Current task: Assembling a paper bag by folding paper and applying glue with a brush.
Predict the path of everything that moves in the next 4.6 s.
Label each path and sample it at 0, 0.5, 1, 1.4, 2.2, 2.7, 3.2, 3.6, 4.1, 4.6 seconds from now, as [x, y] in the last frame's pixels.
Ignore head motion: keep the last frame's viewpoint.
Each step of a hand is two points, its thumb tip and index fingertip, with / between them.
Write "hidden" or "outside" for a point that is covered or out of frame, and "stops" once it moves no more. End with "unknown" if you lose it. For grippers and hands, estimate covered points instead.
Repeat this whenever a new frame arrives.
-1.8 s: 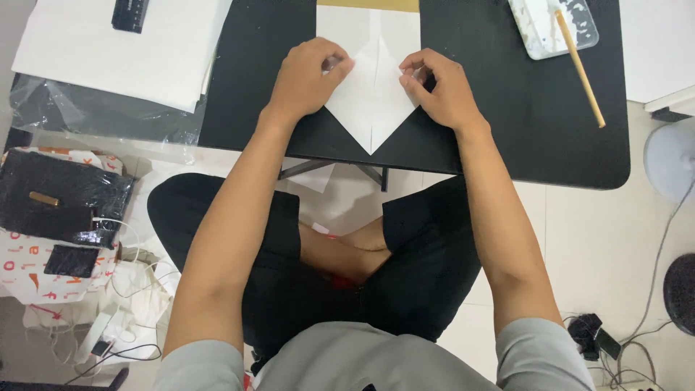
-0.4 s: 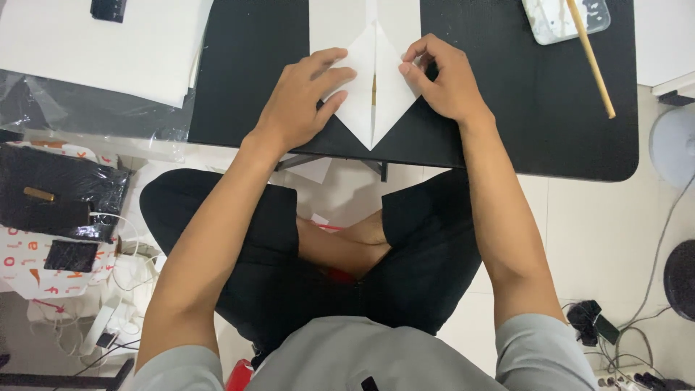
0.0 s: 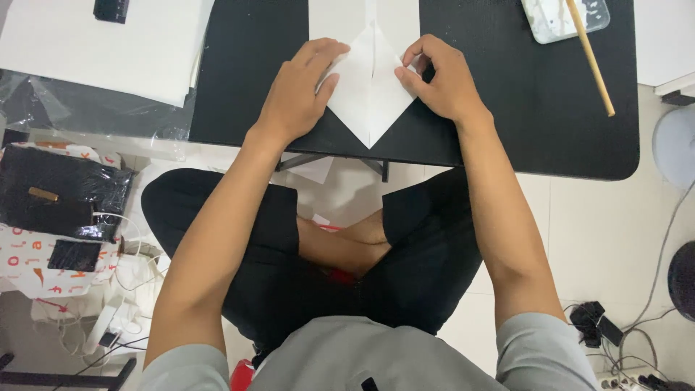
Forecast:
left hand: [333, 80]/[344, 49] [359, 76]/[349, 42] [356, 87]/[355, 37] [344, 90]/[346, 70] [341, 122]/[342, 117] [345, 120]/[352, 109] [351, 65]/[354, 36] [353, 67]/[354, 38] [350, 65]/[352, 38] [351, 63]/[346, 60]
right hand: [400, 74]/[408, 63] [401, 71]/[407, 57] [402, 74]/[409, 56] [401, 70]/[407, 57] [403, 71]/[406, 64] [403, 71]/[408, 63] [399, 67]/[403, 51] [378, 38]/[382, 28] [396, 63]/[395, 33] [398, 58]/[401, 53]

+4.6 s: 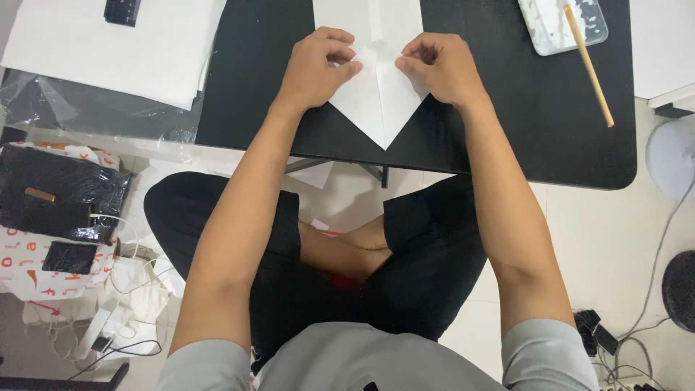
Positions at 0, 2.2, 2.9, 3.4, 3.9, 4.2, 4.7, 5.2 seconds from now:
left hand: [355, 68]/[350, 65] [366, 34]/[364, 33] [371, 30]/[368, 24] [383, 51]/[373, 28] [383, 27]/[375, 28] [360, 51]/[359, 29] [345, 66]/[348, 49] [353, 63]/[352, 47]
right hand: [401, 64]/[404, 59] [400, 83]/[412, 40] [400, 80]/[405, 49] [400, 80]/[405, 54] [398, 78]/[404, 54] [399, 77]/[405, 54] [393, 69]/[400, 53] [388, 63]/[395, 51]

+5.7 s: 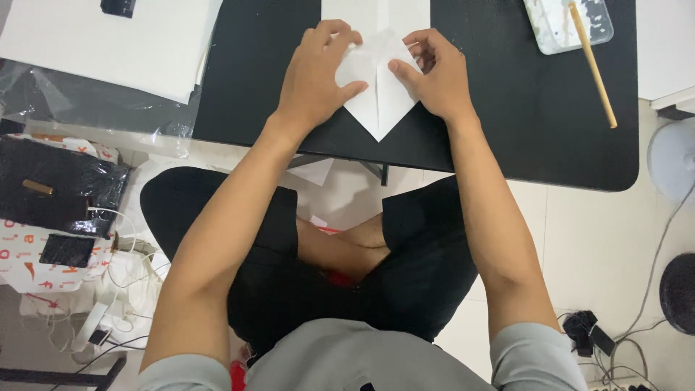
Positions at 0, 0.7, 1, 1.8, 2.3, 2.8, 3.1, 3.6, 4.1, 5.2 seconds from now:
left hand: [358, 87]/[359, 49] [364, 142]/[367, 140] [355, 62]/[360, 32] [357, 59]/[363, 43] [355, 56]/[362, 40] [356, 58]/[363, 42] [354, 60]/[358, 42] [353, 56]/[356, 47] [351, 58]/[360, 55] [350, 82]/[369, 85]
right hand: [394, 69]/[405, 46] [394, 67]/[404, 47] [394, 68]/[404, 52] [397, 62]/[404, 53] [400, 62]/[405, 50] [384, 66]/[403, 52] [391, 59]/[402, 49] [408, 63]/[406, 50] [409, 69]/[405, 61] [411, 91]/[386, 87]

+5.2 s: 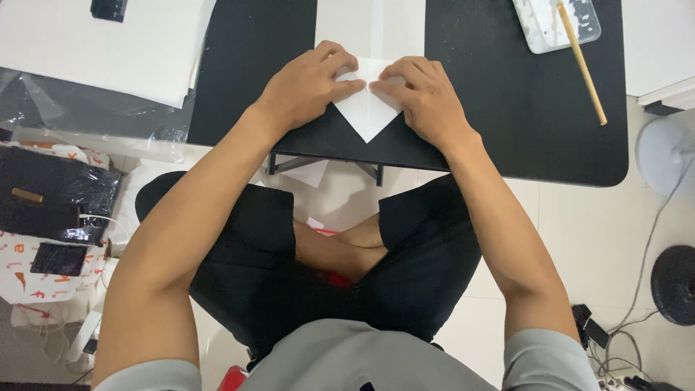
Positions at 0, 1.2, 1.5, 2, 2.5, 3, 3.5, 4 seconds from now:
left hand: [339, 82]/[357, 84] [337, 83]/[352, 78] [340, 85]/[357, 87] [338, 86]/[360, 92] [335, 86]/[360, 92] [336, 87]/[360, 92] [328, 77]/[338, 57] [341, 85]/[359, 85]

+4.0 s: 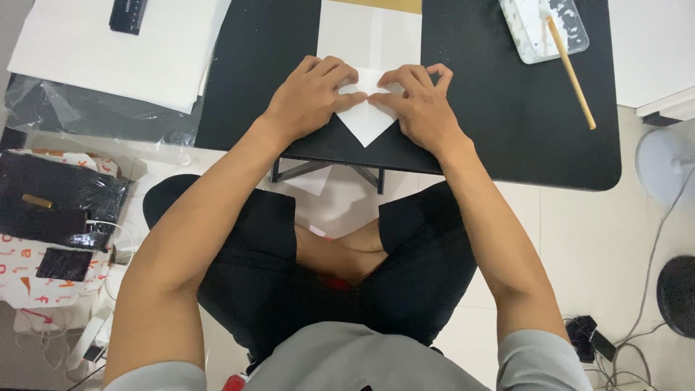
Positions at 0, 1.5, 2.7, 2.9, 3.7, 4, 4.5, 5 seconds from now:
left hand: [343, 93]/[360, 93] [338, 140]/[355, 137] [349, 105]/[366, 100] stops
right hand: [402, 98]/[373, 98] [398, 95]/[372, 99] [392, 153]/[363, 144] [393, 152]/[372, 129] [384, 114]/[371, 100] [384, 116]/[372, 100] [392, 114]/[379, 97] [392, 115]/[382, 101]

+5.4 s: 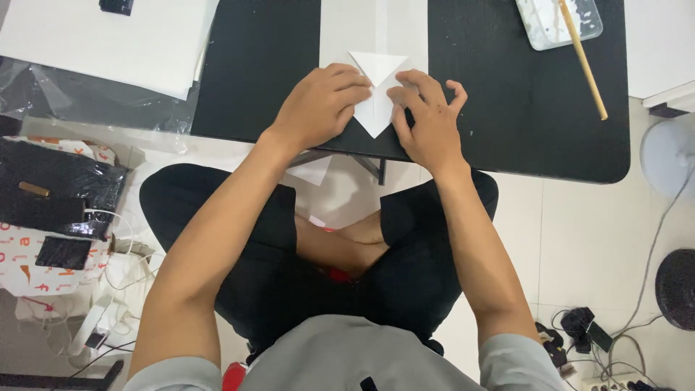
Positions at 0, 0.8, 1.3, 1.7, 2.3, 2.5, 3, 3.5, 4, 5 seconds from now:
wooden glue brush: [582, 60] [582, 60] [582, 60] [582, 60] [582, 60] [618, 57] [670, 52] hidden hidden [621, 61]
left hand: [352, 103]/[365, 95] [354, 134]/[361, 126] [349, 80]/[372, 51] [348, 89]/[366, 75] [349, 70]/[363, 48] [354, 56]/[360, 44] [353, 60]/[358, 52] stops
right hand: [398, 108]/[390, 96] [398, 108]/[390, 98] [397, 110]/[390, 101] [396, 109]/[390, 101] [495, 96]/[511, 76] [562, 72]/[611, 57] [642, 49]/[648, 42] [661, 7]/[658, 5] [650, 10]/[647, 16] [602, 34]/[604, 44]

